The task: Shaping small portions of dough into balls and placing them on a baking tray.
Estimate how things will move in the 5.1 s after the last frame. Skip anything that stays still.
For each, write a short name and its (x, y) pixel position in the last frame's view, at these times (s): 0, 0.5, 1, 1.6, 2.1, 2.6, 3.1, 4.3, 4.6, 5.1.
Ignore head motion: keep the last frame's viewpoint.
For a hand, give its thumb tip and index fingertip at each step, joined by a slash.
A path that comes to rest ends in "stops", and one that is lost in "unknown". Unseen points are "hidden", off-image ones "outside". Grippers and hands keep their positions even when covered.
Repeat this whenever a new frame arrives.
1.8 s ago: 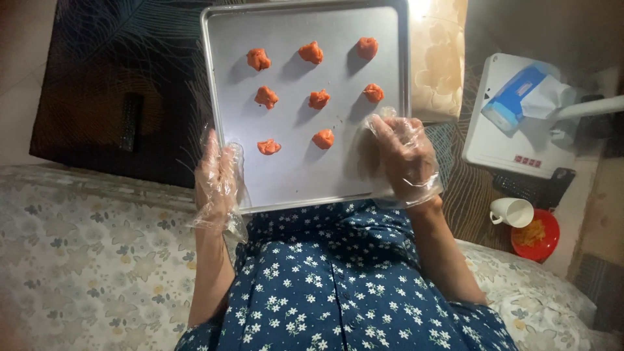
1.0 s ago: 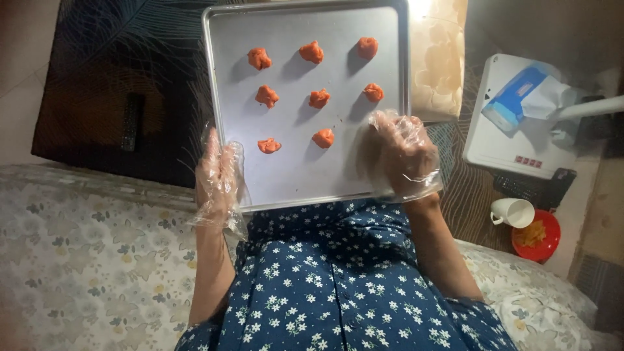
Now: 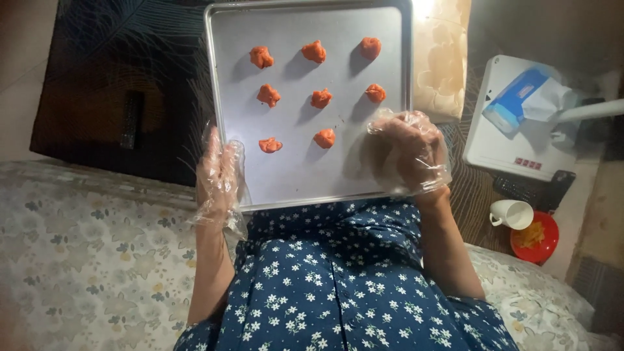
left hand: (234, 147)/(227, 144) (230, 147)/(215, 131) (227, 146)/(225, 138) (236, 151)/(224, 139) (231, 148)/(217, 133) (234, 147)/(223, 138) (231, 148)/(220, 131) (230, 147)/(218, 132) (231, 142)/(216, 126) (230, 150)/(213, 132)
right hand: (433, 126)/(409, 118) (375, 147)/(363, 127) (415, 150)/(408, 128) (390, 137)/(392, 122) (407, 140)/(405, 125) (446, 187)/(394, 128) (427, 153)/(402, 122) (385, 135)/(371, 131) (375, 135)/(367, 134) (386, 138)/(369, 131)

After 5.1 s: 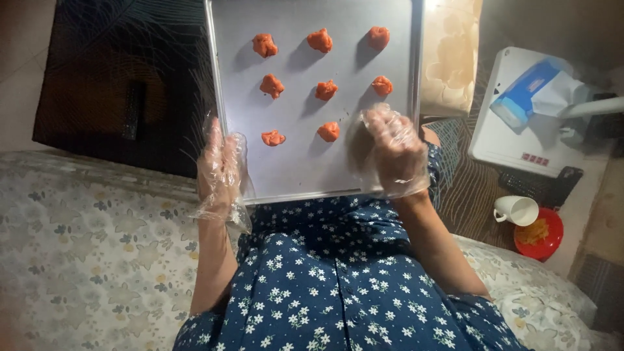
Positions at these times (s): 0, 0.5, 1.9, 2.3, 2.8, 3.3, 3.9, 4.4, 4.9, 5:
right hand: (391, 132)/(374, 125) (409, 154)/(399, 124) (343, 133)/(335, 118) (360, 126)/(352, 120) (342, 135)/(338, 123) (332, 132)/(327, 124) (348, 133)/(339, 115) (345, 129)/(346, 126) (352, 157)/(319, 145) (347, 146)/(323, 133)

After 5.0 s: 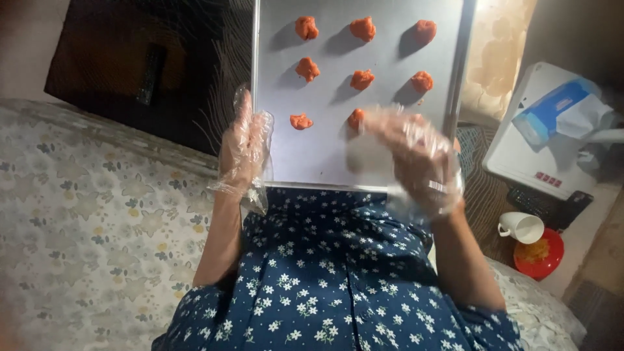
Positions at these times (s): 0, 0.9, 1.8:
right hand: (378, 140)/(356, 124) (381, 120)/(372, 113) (411, 123)/(419, 81)

